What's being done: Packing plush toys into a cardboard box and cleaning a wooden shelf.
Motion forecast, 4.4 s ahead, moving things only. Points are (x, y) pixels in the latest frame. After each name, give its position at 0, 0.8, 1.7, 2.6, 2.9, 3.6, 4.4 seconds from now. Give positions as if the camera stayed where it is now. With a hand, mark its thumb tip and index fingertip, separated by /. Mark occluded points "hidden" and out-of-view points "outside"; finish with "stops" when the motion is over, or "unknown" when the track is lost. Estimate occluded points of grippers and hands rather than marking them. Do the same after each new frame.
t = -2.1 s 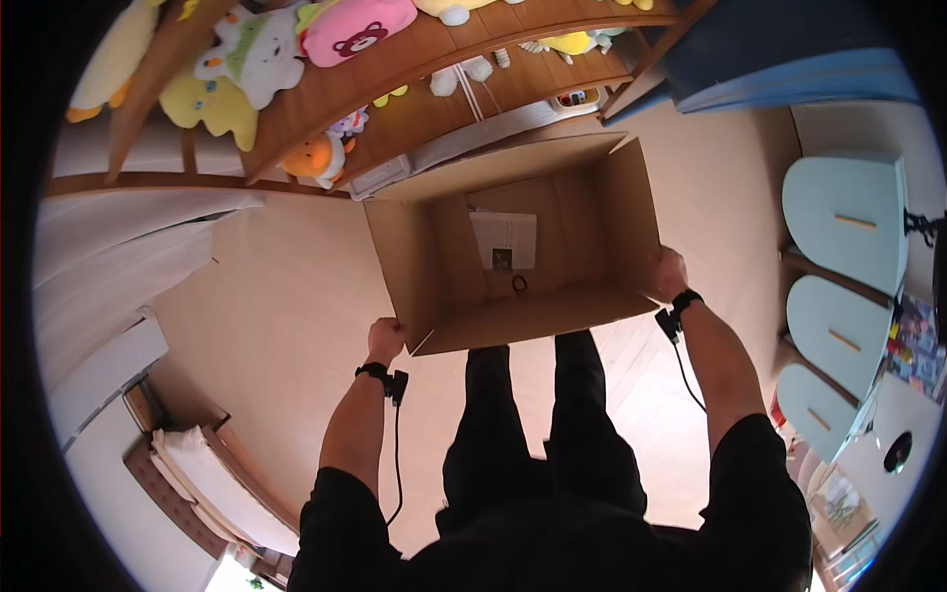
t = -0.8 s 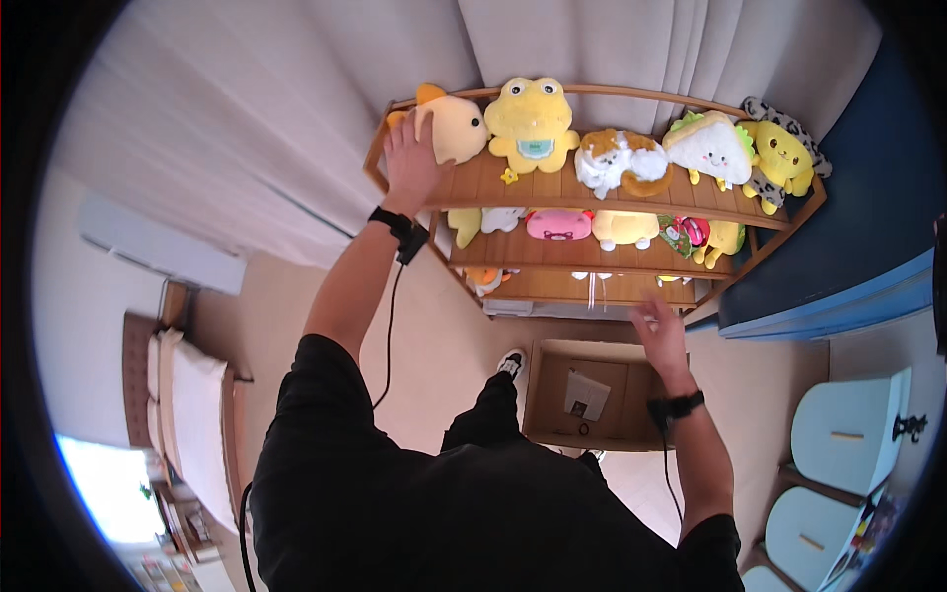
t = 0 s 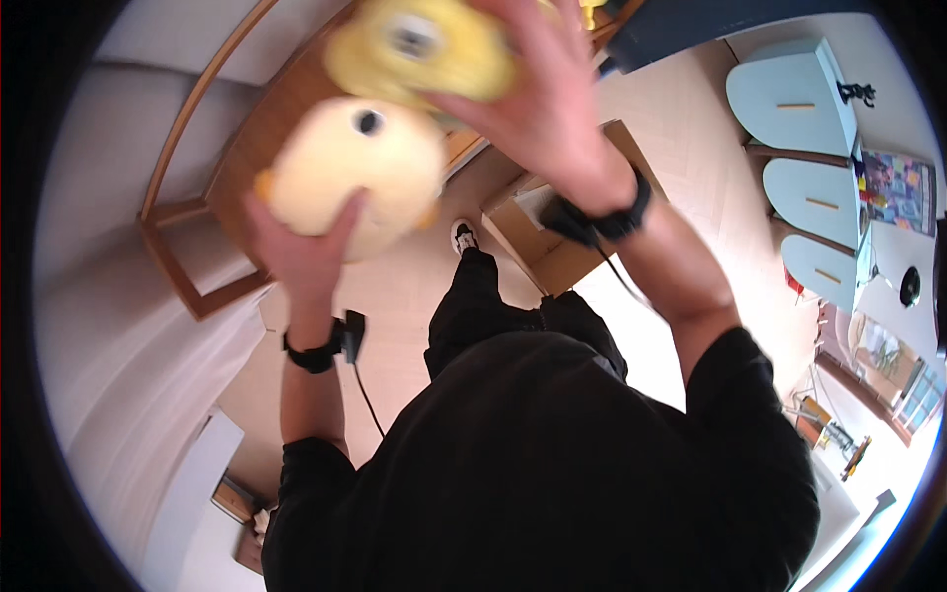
round pale orange fish plush: (355, 175) (527, 203) stops
yellow frog plush: (422, 52) (590, 208) stops
brown and white cat plush: hidden outside (558, 223) (543, 235) stops
yellow dog plush with leopard hat: outside outside outside outside outside (624, 187) (624, 187)
red, pink and green plush: (552, 18) (552, 18) (552, 18) (552, 18) (552, 18) (544, 12) (624, 156)
left hand: (363, 191)/(286, 170) (425, 26)/outside (546, 230)/(539, 205) (588, 125)/(580, 113) outside (512, 30)/outside (606, 172)/(605, 153)
right hand: (441, 91)/(473, 2) (646, 210)/(655, 193) outside (656, 96)/(667, 84) outside (593, 246)/(602, 254) (576, 277)/(574, 277)

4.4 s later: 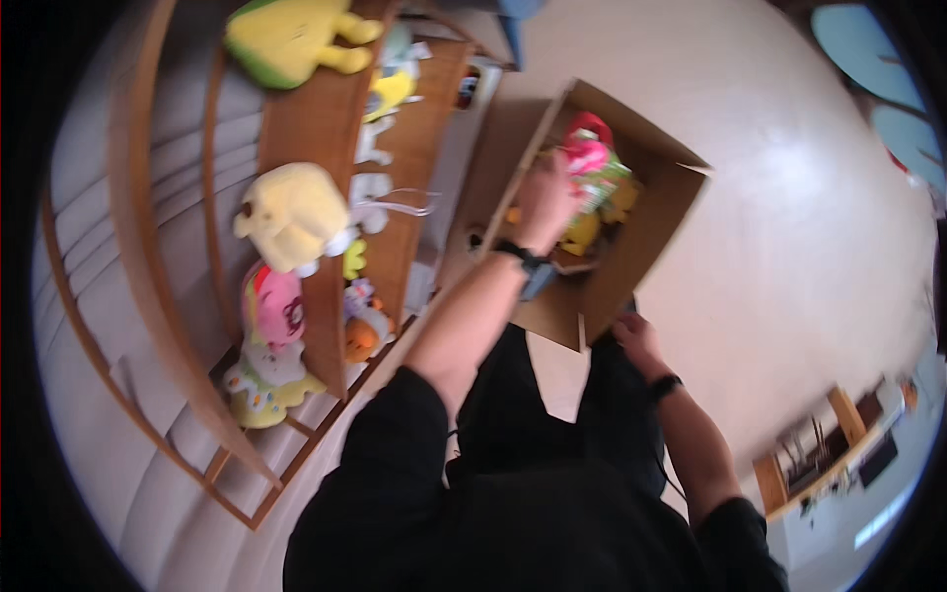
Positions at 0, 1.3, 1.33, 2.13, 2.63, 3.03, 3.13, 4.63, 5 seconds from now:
cardboard box: (599, 215) (599, 215) (599, 215) (599, 215) (599, 215) (599, 215) (587, 217) (606, 167) (606, 167)
red, pink and green plush: (592, 160) (485, 216) (485, 216) hidden hidden hidden hidden hidden hidden
green and yellow avocado plush: (293, 38) (464, 64) (506, 72) (618, 154) (618, 154) (618, 154) (618, 154) hidden hidden
pink bear-face plush: (274, 305) (274, 305) (274, 305) (330, 282) (472, 233) (669, 94) stops
white and yellow-green plush pair: (269, 377) (269, 377) (269, 377) (291, 381) (303, 382) (550, 203) stops
left hand: (582, 191)/(564, 166) (404, 313)/(383, 300) (389, 322)/(366, 310) (290, 392)/(283, 383) (348, 391)/(327, 394) (517, 279)/(491, 255) (506, 277)/(479, 257) (374, 295)/(352, 303) (362, 250)/(341, 256)
right hand: (615, 322)/(617, 317) (443, 92)/(437, 63) (489, 109)/(488, 78) (317, 301)/(299, 261) (423, 317)/(453, 258) (672, 259)/(706, 251) (671, 262)/(696, 260) (431, 230)/(417, 199) (364, 210)/(342, 177)

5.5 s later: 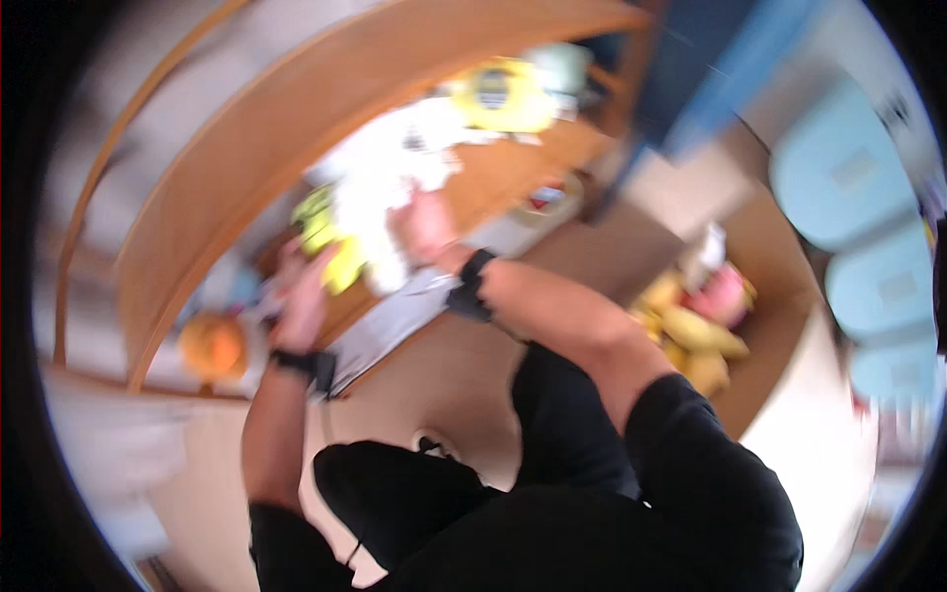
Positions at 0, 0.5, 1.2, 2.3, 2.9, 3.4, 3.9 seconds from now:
lime yellow flower plush: (329, 237) (716, 304) hidden (633, 318) stops
fluffy white plush with ribbon: (377, 200) (789, 290) (777, 324) stops
orange-headed duck plush: (216, 348) (216, 348) (246, 330) (247, 334) (704, 318) (663, 339) (663, 339)
small purple plush: (278, 283) (278, 283) (278, 283) (241, 277) (790, 340) (718, 336) (718, 336)
grey cat cupcake plush: (232, 284) (232, 284) (232, 284) hidden (780, 270) (755, 310) (755, 310)
mint and white bear plush: (556, 71) (556, 71) (556, 71) (556, 71) (556, 71) (556, 71) (572, 57)
left hand: (334, 247)/(322, 232) (700, 377)/(701, 326) (249, 317)/(189, 297) (246, 334)/(209, 312) (718, 333)/(728, 269) (470, 148)/(429, 146) (457, 135)/(427, 114)
right hand: (395, 207)/(405, 183) (757, 347)/(758, 337) (321, 300)/(311, 259) (236, 300)/(241, 274) (769, 348)/(773, 330) (715, 321)/(725, 297) (528, 100)/(544, 75)

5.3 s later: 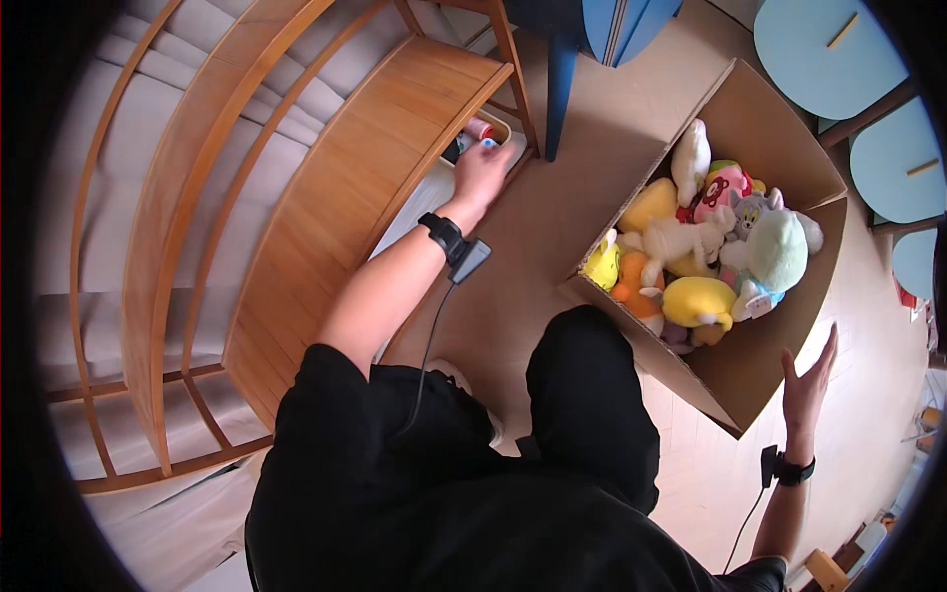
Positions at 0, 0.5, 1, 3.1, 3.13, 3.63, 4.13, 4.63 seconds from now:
cardboard box: (713, 249) (693, 248) (702, 254) (717, 267) (716, 268) (712, 267) (709, 262) (736, 223)
cream basket of small items: (476, 139) (462, 150) (493, 223) (704, 167) stops
plastic storage box with white lid: (349, 375) (349, 375) (349, 375) (349, 375) (349, 375) (341, 391) (356, 368) (423, 392)
left hand: (510, 146)/(504, 159) (453, 170)/(458, 172) (467, 263)/(474, 265) (383, 296)/(384, 294) (358, 326)/(362, 328) (317, 392)/(327, 415) (331, 391)/(340, 390) (373, 470)/(400, 461)
right hand: (792, 353)/(823, 325) (769, 363)/(776, 346) (772, 364)/(778, 347) (785, 358)/(792, 349) (786, 357)/(792, 348) (791, 357)/(798, 346) (777, 367)/(785, 352) (748, 418)/(761, 408)

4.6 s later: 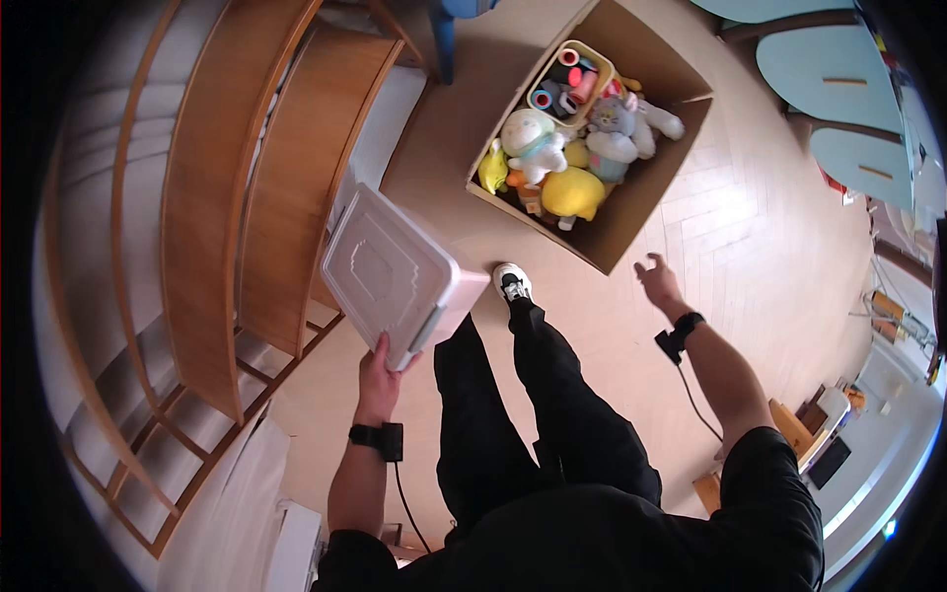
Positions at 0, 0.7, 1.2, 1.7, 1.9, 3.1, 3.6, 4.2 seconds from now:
plastic storage box with white lid: (397, 277) (621, 166) (580, 166) (580, 166) (580, 166) hidden hidden hidden
white towel: (382, 133) (382, 133) (378, 204) (396, 251) (368, 323) (670, 63) stops
left hand: (381, 334)/(393, 326) (571, 196)/(557, 182) (398, 204)/(389, 221) (342, 279)/(345, 263) (276, 303)/(276, 276) (452, 308)/(436, 291) (708, 193)/(690, 182) (571, 293)/(544, 293)
right hand: (634, 265)/(649, 258) (619, 374)/(615, 375) (615, 388)/(612, 388) (653, 382)/(651, 384) (666, 368)/(662, 369) (666, 462)/(661, 459) (729, 410)/(721, 409) (816, 298)/(809, 300)

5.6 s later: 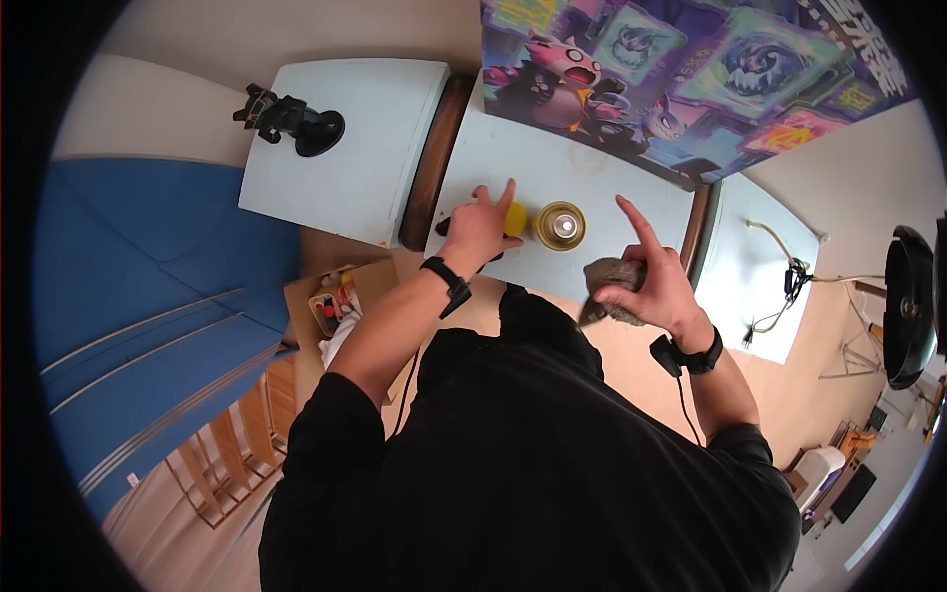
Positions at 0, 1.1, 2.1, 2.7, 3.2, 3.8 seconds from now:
grey-brown rag: (611, 287) (527, 275) (259, 516) (183, 491) (166, 453) (178, 458)
red and yellow spray can: (561, 226) (493, 237) (255, 500) (173, 478) (163, 438) (163, 437)
small yellow tub: (513, 221) (405, 511) hidden (222, 507) (181, 444) (181, 446)
dark purple cloth: (448, 228) (431, 514) hidden (232, 514) (195, 459) (197, 473)
left hand: (516, 241)/(501, 188) (417, 499)/(401, 499) (413, 529)/(419, 531) (229, 506)/(221, 503) (189, 446)/(180, 440) (203, 471)/(194, 468)
right hand: (596, 293)/(618, 212) (490, 250)/(494, 206) (258, 510)/(244, 498) (171, 486)/(159, 477) (157, 447)/(148, 434) (168, 447)/(168, 442)

